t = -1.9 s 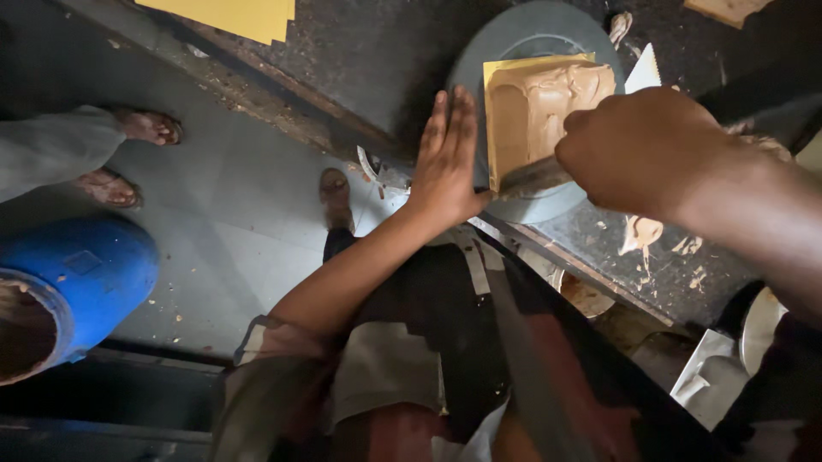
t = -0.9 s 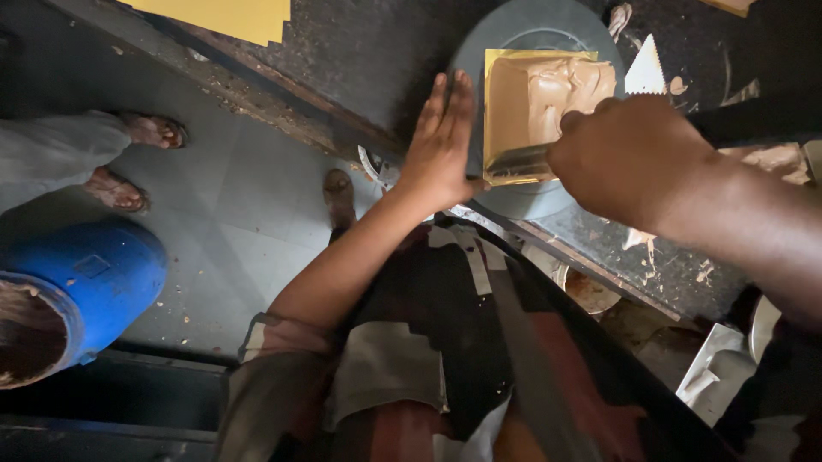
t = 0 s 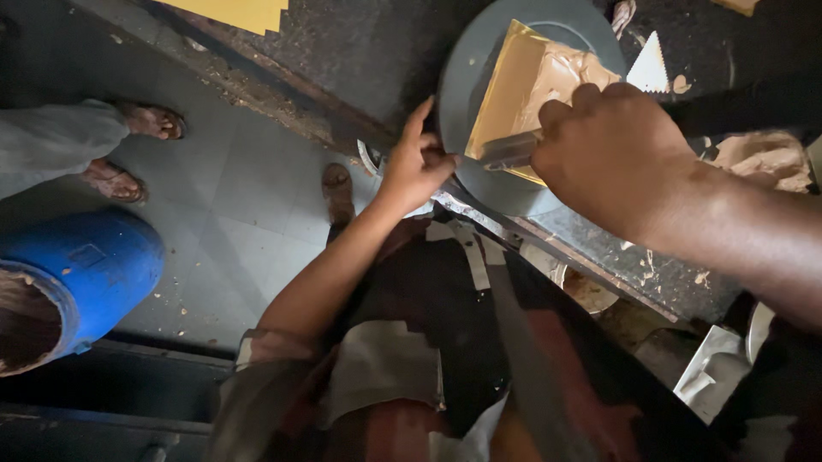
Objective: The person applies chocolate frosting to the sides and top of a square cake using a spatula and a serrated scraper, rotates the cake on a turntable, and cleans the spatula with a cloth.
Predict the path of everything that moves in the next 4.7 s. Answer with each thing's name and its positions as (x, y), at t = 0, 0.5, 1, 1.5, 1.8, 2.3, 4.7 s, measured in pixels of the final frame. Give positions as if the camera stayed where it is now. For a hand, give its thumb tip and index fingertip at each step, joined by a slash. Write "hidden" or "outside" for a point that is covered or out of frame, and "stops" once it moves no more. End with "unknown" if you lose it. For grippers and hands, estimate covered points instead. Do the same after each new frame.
square chocolate-frosted cake on gold board: (546, 96) (541, 94) (534, 102) (537, 97) (544, 96) (538, 101) (567, 111)
long metal icing spatula with dark handle: (516, 150) (536, 164) (520, 65) (517, 126) (517, 152) (552, 37) (661, 47)
left hand: (457, 162)/(427, 97) (446, 101)/(432, 57) (486, 187)/(438, 100) (484, 174)/(439, 88) (484, 172)/(438, 83) (470, 172)/(430, 83) (479, 204)/(465, 155)
right hand: (589, 166)/(590, 158) (600, 168)/(604, 160) (588, 74)/(601, 68) (585, 127)/(596, 132) (583, 153)/(588, 154) (610, 93)/(617, 80) (682, 61)/(696, 54)

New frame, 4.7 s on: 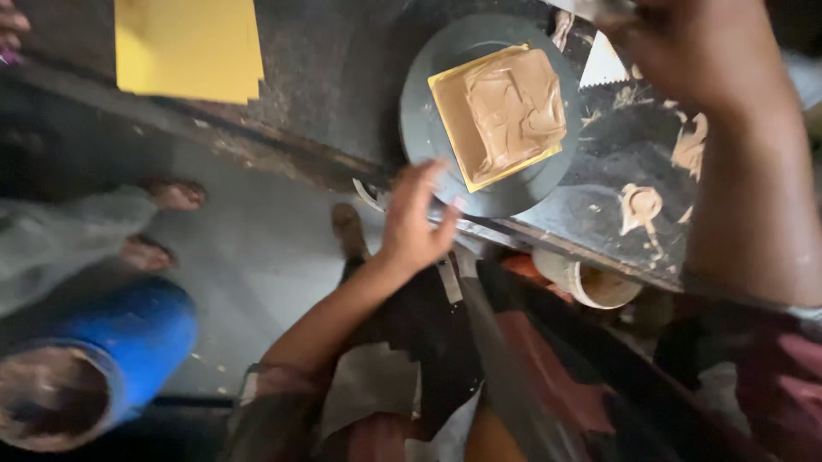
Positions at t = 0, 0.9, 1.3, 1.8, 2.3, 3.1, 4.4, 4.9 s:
long metal icing spatula with dark handle: (593, 8) (786, 248) (718, 243) (727, 251) outside hidden (696, 284) (696, 284)
white triangular serrated scraper: (602, 64) (602, 64) (602, 64) (602, 64) (602, 64) (600, 12) (669, 267) (615, 221)
left hand: (459, 198)/(432, 155) (549, 250)/(527, 255) (558, 240)/(533, 235) (550, 241)/(538, 248) (608, 259)/(580, 259) (457, 165)/(441, 150) (570, 240)/(565, 238) (397, 179)/(360, 148)
right hand: (617, 17)/(629, 7) (612, 208)/(609, 189) (619, 234)/(637, 194) (669, 217)/(630, 162) (615, 211)/(626, 208) (553, 25)/outside (585, 236)/(585, 222) (576, 223)/(581, 211)

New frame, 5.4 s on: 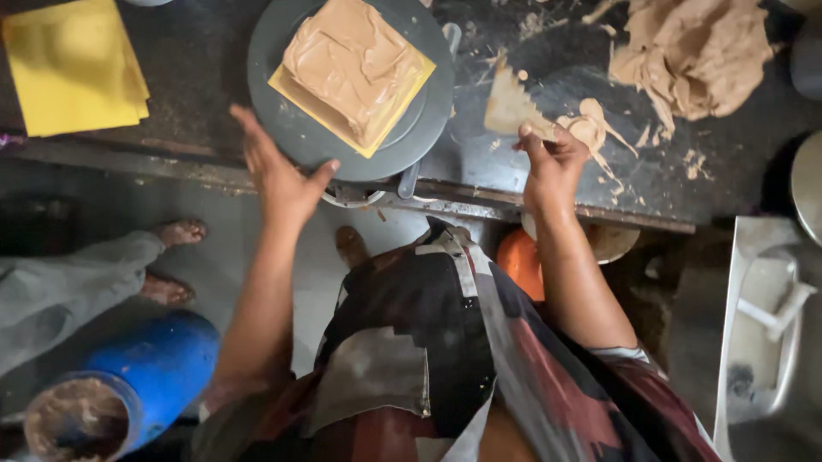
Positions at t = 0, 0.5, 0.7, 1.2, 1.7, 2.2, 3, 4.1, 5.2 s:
square chocolate-frosted cake on gold board: (351, 72) (340, 65) (341, 63) (341, 60) (344, 57) (340, 43) (348, 63) (340, 54) (353, 68)
round grey cake turntable: (351, 81) (341, 79) (341, 76) (343, 74) (346, 69) (342, 56) (350, 69) (340, 62) (350, 74)
white triangular serrated scraper: (512, 108) (428, 32) (423, 34) (414, 62) (402, 149) (476, 142) (431, 58) (461, 126) (442, 70)
left hand: (335, 166)/(234, 114) (331, 137)/(242, 73) (332, 137)/(244, 71) (333, 135)/(251, 70) (331, 132)/(254, 70) (313, 137)/(235, 84) (346, 145)/(258, 65) (335, 148)/(251, 84) (304, 148)/(260, 115)
right hand: (521, 130)/(521, 122) (445, 64)/(438, 62) (437, 64)/(431, 60) (426, 94)/(418, 89) (430, 168)/(421, 163) (496, 159)/(492, 151) (448, 97)/(443, 86) (488, 157)/(480, 154) (461, 103)/(454, 99)

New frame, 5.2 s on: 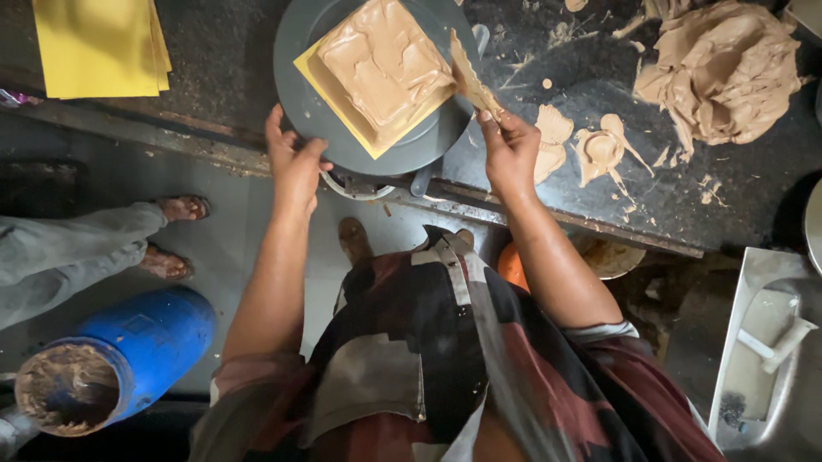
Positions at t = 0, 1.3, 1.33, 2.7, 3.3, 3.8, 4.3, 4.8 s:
square chocolate-frosted cake on gold board: (381, 72) (393, 55) (390, 53) (381, 64) stops
white triangular serrated scraper: (470, 80) (508, 180) (503, 182) (443, 94) (470, 140) (521, 154) (463, 73) (448, 87)
left hand: (322, 142)/(281, 105) (325, 131)/(278, 112) (317, 129)/(271, 111) (336, 147)/(316, 130) (358, 156)/(345, 154) (309, 127)/(280, 115) (312, 133)/(284, 115) (331, 144)/(305, 129)
right hand: (486, 115)/(478, 110) (521, 208)/(515, 197) (522, 209)/(517, 198) (429, 130)/(442, 99) (486, 167)/(477, 154) (534, 183)/(532, 187) (471, 110)/(466, 104) (431, 131)/(444, 102)

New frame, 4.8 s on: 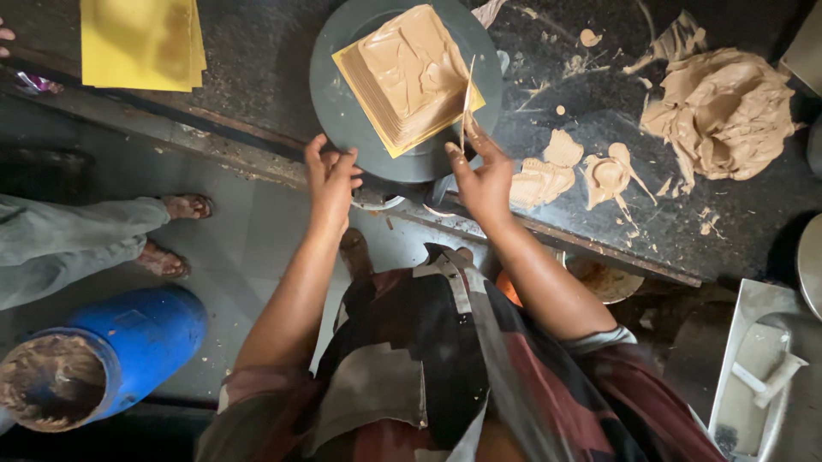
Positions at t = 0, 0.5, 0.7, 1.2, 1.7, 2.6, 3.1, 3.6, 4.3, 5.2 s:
square chocolate-frosted cake on gold board: (408, 76) (406, 76) (403, 72) (403, 81) (378, 85) stops
round grey cake turntable: (406, 87) (403, 85) (400, 84) (400, 89) (380, 90) stops
white triangular serrated scraper: (467, 105) (391, 170) (448, 182) (506, 225) (641, 188) stops
pink and white patterned cloth: hidden hidden hidden hidden hidden hidden hidden hidden (435, 183) (439, 244)
left hand: (352, 152)/(328, 136) (347, 155)/(331, 144) (350, 161)/(347, 153) (341, 154)/(323, 142) (308, 140)/(278, 129) (231, 141)/(200, 138) outside unknown
right hand: (452, 146)/(466, 119) (418, 199)/(416, 170) (470, 205)/(463, 197) (527, 249)/(524, 247) (673, 210)/(708, 213) (392, 239)/(359, 185) (222, 185)/(211, 141) (232, 171)/(231, 132) (409, 227)/(432, 188) (476, 270)/(476, 240)

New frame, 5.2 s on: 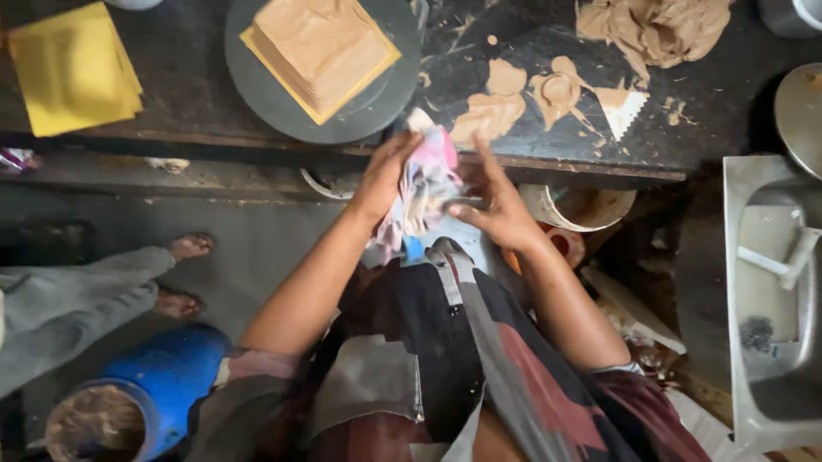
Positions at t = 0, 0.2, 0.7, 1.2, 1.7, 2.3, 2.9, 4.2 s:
square chocolate-frosted cake on gold board: (317, 46) (317, 46) (317, 46) outside outside outside outside outside
round grey cake turntable: (322, 51) (322, 51) (322, 51) outside (350, 2) (346, 3) (323, 7) (320, 6)
pink and white patterned cloth: (424, 190) (430, 187) (448, 150) (444, 114) (451, 118) (460, 103) (420, 136) (427, 134)
left hand: (416, 140)/(433, 138) (396, 158)/(419, 147) (319, 141)/(300, 126) (327, 94)/(236, 6) (353, 101)/(257, 26) (359, 99)/(262, 34) (331, 105)/(256, 41) (357, 137)/(275, 94)
right hand: (468, 206)/(460, 176) (498, 169)/(485, 168) (455, 109)/(446, 91) (431, 45)/(423, 35) (443, 40)/(429, 24) (417, 91)/(397, 67) (416, 99)/(400, 82) (415, 115)/(405, 94)

